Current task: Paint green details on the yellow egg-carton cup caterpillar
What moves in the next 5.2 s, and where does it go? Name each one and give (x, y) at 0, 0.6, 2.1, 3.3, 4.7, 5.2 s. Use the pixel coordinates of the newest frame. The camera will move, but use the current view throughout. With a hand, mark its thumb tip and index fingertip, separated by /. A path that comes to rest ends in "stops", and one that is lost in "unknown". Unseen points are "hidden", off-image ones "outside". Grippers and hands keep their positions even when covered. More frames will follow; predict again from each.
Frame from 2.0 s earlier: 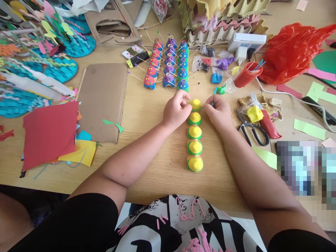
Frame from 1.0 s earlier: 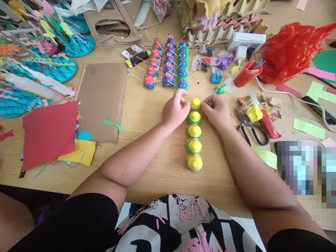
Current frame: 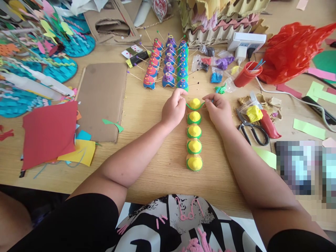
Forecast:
thin blue stick tool: (212, 103) (213, 102) (211, 102) hidden (219, 99) (210, 103)
right hand: (205, 101)/(203, 100) (204, 100)/(204, 102) (202, 101)/(202, 100) (211, 105)/(205, 101) (216, 96)/(212, 90) (210, 109)/(208, 105)

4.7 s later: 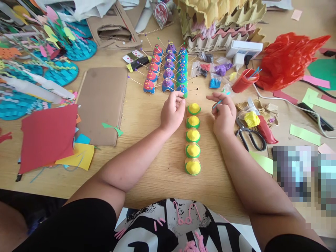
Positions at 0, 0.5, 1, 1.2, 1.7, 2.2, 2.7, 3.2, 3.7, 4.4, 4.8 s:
yellow and green egg-carton caterpillar: (193, 138) (194, 137) (198, 136) (199, 136) (197, 134) stops
thin blue stick tool: (217, 104) (209, 109) (213, 107) (218, 103) (220, 101) (218, 102) (217, 104) stops
left hand: (182, 100)/(182, 96) (184, 102)/(186, 101) (192, 109)/(191, 99) (193, 108)/(190, 98) (193, 104)/(186, 101) stops
right hand: (214, 102)/(210, 96) (209, 114)/(206, 110) (212, 109)/(213, 105) (217, 98)/(217, 99) (224, 94)/(217, 101) (208, 103)/(208, 104) (202, 105)/(207, 107) (202, 105)/(207, 107) (203, 105)/(208, 105) (202, 105)/(205, 105) (202, 105)/(205, 106)

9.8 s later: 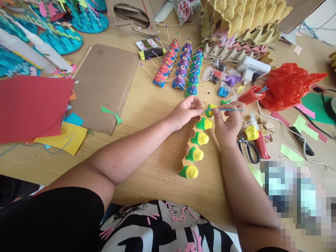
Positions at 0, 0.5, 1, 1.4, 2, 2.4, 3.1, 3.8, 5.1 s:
right hand: (214, 108)/(216, 109) (214, 107)/(216, 110) (214, 107)/(216, 110) (214, 107)/(216, 110) (215, 106)/(217, 110) (215, 106)/(216, 109) (217, 106)/(219, 109) (224, 105)/(224, 107) (225, 105)/(225, 108)

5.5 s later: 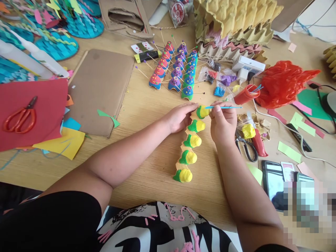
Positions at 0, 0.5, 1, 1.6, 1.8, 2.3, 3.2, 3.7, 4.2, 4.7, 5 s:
right hand: (216, 106)/(216, 108) (208, 107)/(209, 109) (208, 107)/(208, 111) (208, 107)/(209, 112) (212, 108)/(212, 112) (209, 108)/(209, 113) (211, 108)/(211, 111) (209, 107)/(210, 112) (212, 107)/(212, 111) (211, 106)/(212, 111) (213, 106)/(214, 109)

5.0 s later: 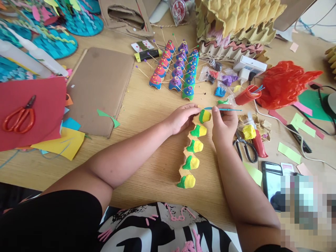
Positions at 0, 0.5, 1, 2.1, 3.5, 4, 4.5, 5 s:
yellow and green egg-carton caterpillar: (194, 146) (194, 147) (194, 147) (194, 141) (189, 140) (187, 138) stops
thin blue stick tool: (224, 109) (224, 110) (224, 110) (222, 113) (215, 116) (214, 115) (214, 115) (217, 115)
left hand: (203, 108)/(199, 112) (203, 109)/(199, 112) (203, 108)/(198, 112) (197, 102)/(196, 105) (194, 100)/(195, 103) stops
right hand: (214, 107)/(215, 109) (215, 107)/(215, 110) (214, 107)/(214, 110) (209, 111)/(210, 115) (203, 112)/(205, 114) stops

